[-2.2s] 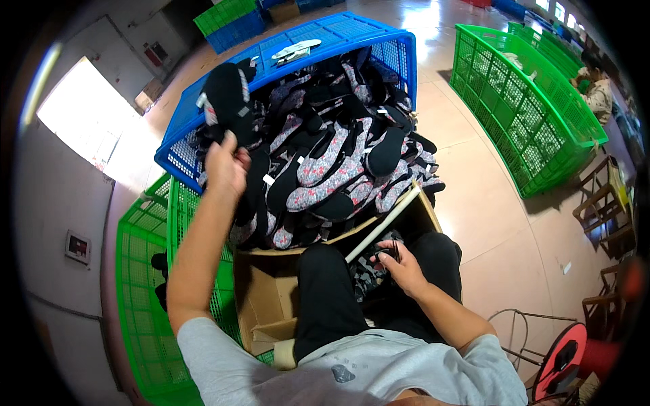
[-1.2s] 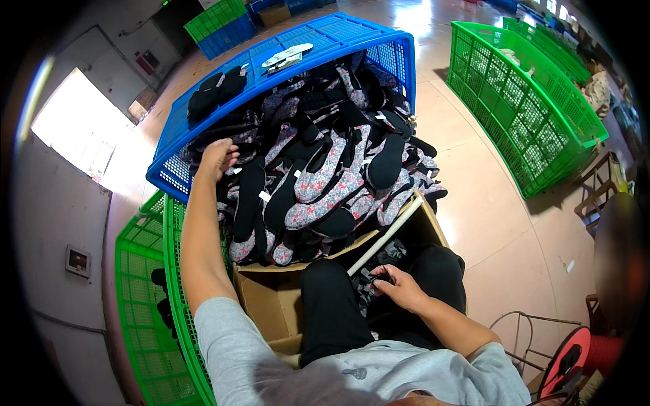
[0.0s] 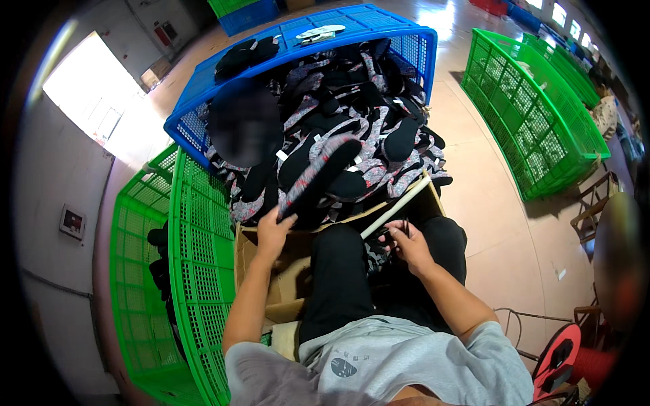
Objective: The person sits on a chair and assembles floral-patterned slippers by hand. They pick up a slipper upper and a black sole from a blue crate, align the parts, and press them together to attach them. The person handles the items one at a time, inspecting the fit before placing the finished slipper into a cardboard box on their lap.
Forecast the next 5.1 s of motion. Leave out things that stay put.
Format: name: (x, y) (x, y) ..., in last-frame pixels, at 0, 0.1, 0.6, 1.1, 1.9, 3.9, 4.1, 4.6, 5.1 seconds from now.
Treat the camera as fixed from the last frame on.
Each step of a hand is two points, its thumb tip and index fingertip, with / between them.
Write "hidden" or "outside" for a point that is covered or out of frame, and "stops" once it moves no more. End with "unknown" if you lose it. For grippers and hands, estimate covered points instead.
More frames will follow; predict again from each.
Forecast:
grey floral slipper: (319, 179) (333, 199) (332, 267) (345, 287) (342, 301) (345, 291) stops
small black thread snips: (399, 229) (399, 228) (392, 241) (386, 248) (399, 237) (391, 244) (385, 252) stops
left hand: (295, 218)/(291, 206) (292, 244)/(289, 227) (294, 293)/(303, 283) (337, 279)/(337, 262) (341, 272)/(361, 252) (369, 240)/(366, 243) (371, 239)/(368, 244) (373, 241)/(372, 244) (375, 240)/(373, 245)
right hand: (392, 227)/(387, 225) (397, 224)/(386, 228) (383, 245)/(383, 248) (377, 260)/(374, 255) (386, 241)/(389, 240) (396, 237)/(389, 242) (387, 250)/(387, 256) (384, 252)/(385, 257) (383, 253)/(385, 258)

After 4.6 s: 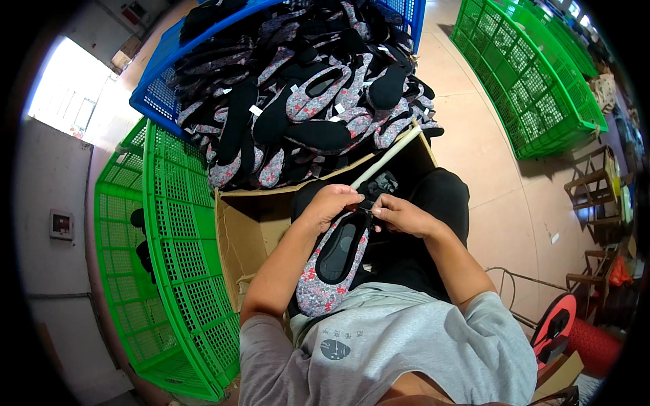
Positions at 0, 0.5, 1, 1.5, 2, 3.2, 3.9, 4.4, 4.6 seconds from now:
small black thread snips: (373, 211) (373, 211) (372, 207) (381, 203) (392, 190) (380, 203) (381, 189) (391, 185) (395, 182)
left hand: (361, 197)/(359, 201) (363, 196)/(361, 202) (360, 209)/(358, 201) (353, 209)/(351, 210) (350, 205)/(350, 207) (348, 201)/(348, 204) (363, 216)/(368, 210) (366, 215)/(366, 218) (364, 214)/(354, 214)
right hand: (374, 210)/(375, 215) (373, 210)/(375, 215) (375, 204)/(378, 213) (380, 199)/(383, 208) (393, 183)/(392, 192) (370, 211)/(374, 205) (368, 204)/(368, 186) (372, 195)/(376, 179) (374, 193)/(379, 178)

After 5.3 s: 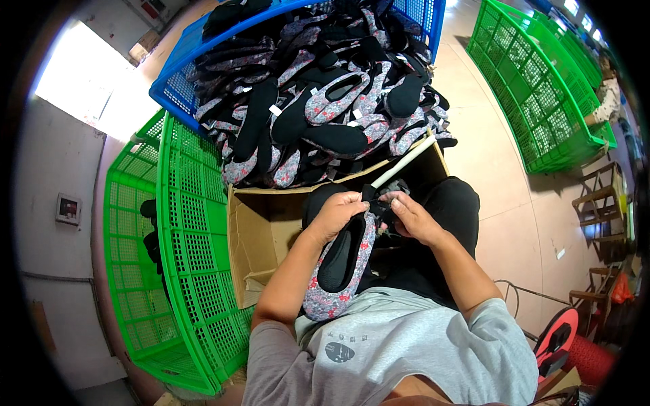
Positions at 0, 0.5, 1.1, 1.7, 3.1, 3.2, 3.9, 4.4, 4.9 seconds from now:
small black thread snips: (389, 202) (380, 219) (377, 214) (376, 214) (376, 213) (377, 213) (378, 206) (387, 196) (371, 213)
left hand: (367, 204)/(365, 211) (366, 202)/(365, 206) (371, 202)/(367, 207) (371, 204)/(370, 208) (371, 200)/(370, 205) (367, 197)/(369, 201) (358, 232)/(370, 214) (351, 219)/(356, 211) (345, 212)/(346, 203)
right hand: (394, 201)/(384, 202) (382, 216)/(384, 224) (376, 213)/(381, 223) (374, 214)/(381, 223) (373, 213)/(381, 220) (375, 211)/(381, 220) (383, 207)/(376, 216) (392, 195)/(382, 201) (372, 216)/(370, 213)

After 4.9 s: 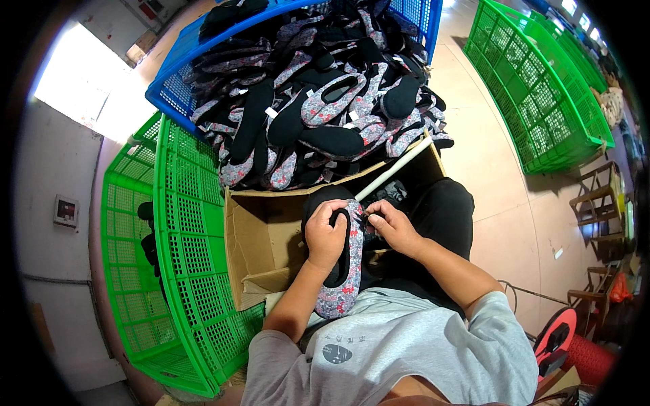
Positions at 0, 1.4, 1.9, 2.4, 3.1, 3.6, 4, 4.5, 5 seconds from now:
small black thread snips: (369, 215) (366, 217) (396, 193) (382, 204) (373, 209) (374, 206) (372, 207) (377, 210) (375, 226)
right hand: (370, 218)/(367, 214) (367, 219)/(367, 217) (384, 198)/(389, 184) (372, 212)/(372, 194) (372, 224)/(363, 197) (376, 223)/(366, 193) (372, 223)/(370, 193) (379, 224)/(370, 198) (375, 244)/(356, 218)

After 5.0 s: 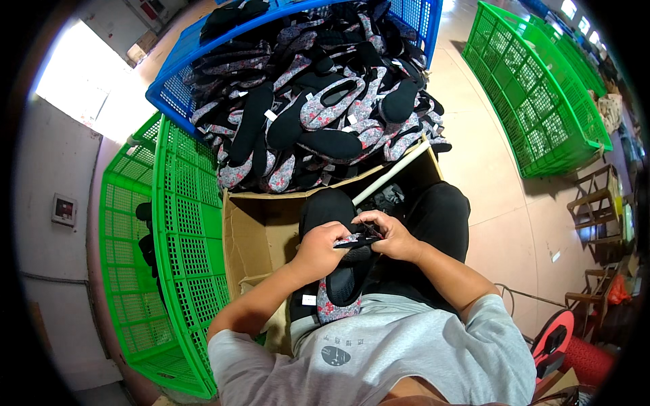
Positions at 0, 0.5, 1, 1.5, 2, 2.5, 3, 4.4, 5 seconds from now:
grey floral slipper: (343, 276) (344, 273) (348, 263) (338, 272) (340, 274) (340, 275) (335, 268) stops
left hand: (346, 246)/(348, 240) (343, 239)/(359, 240) (346, 244)/(355, 224) (339, 233)/(334, 221) (352, 235)/(341, 228) (346, 249)/(329, 224) (315, 236)/(311, 222) (318, 244)/(307, 239) (312, 244)/(308, 227)
right hand: (372, 247)/(353, 221) (360, 244)/(351, 222) (358, 229)/(355, 223) (358, 232)/(358, 224) (354, 243)/(353, 230) (351, 248)/(353, 233) (353, 250)/(357, 236) (358, 251)/(364, 245) (362, 250)/(367, 244)

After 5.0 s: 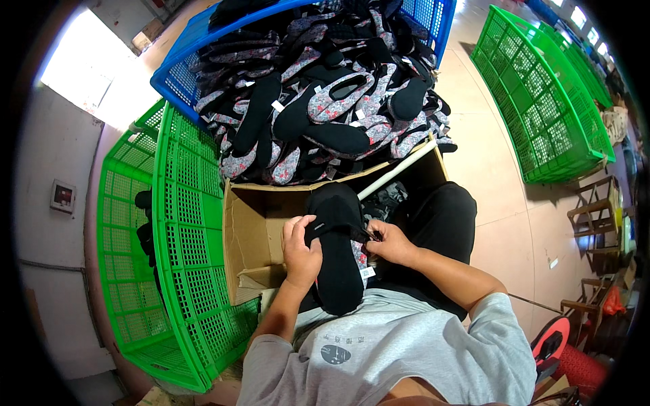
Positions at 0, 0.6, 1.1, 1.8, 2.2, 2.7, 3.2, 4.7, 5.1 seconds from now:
small black thread snips: (374, 234) (373, 232) (372, 232) (369, 214) (363, 215) (361, 216) (362, 217) (367, 227) (367, 228)
left hand: (315, 238)/(312, 220) (338, 221)/(337, 213) (343, 213)/(339, 211) (349, 205)/(344, 202) (352, 204)/(347, 201) (353, 204)/(348, 202) (353, 191)/(351, 188) (322, 236)/(312, 229) (321, 241)/(311, 238)
right hand: (366, 246)/(371, 240) (364, 246)/(369, 239) (365, 244)/(367, 237) (370, 218)/(370, 212) (364, 223)/(367, 216) (362, 222)/(365, 218) (361, 225)/(365, 217) (364, 239)/(368, 222) (367, 238)/(369, 226)

